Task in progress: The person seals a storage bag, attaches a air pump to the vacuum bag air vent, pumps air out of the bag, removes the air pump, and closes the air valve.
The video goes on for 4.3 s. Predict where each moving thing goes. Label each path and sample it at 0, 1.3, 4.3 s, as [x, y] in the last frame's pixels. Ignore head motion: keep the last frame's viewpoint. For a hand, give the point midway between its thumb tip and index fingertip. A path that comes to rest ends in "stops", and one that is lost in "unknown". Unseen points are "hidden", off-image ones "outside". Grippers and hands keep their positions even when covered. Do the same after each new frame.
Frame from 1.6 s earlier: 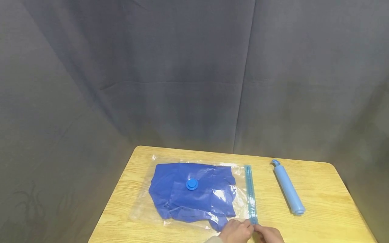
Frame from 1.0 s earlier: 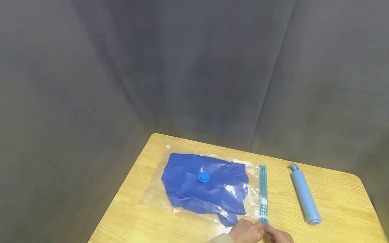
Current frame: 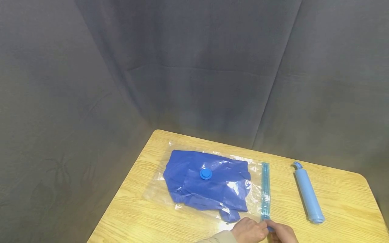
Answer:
small blue zipper slider clip: [270, 229] [271, 225] [267, 173]
left hand: [258, 227] [259, 224] [256, 239]
right hand: [264, 219] [263, 216] [264, 172]

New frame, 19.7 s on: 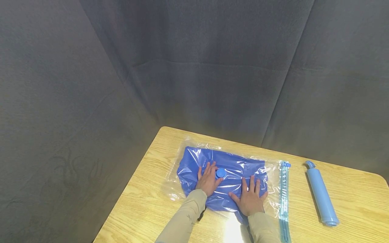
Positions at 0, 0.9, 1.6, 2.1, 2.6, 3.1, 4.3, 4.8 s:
round blue valve cap: [221, 173] [221, 173] [221, 173] [221, 173] [222, 172] [201, 163] [156, 167] [156, 168]
left hand: [220, 171] [221, 170] [220, 171] [220, 171] [221, 169] [201, 161] [159, 164] [160, 165]

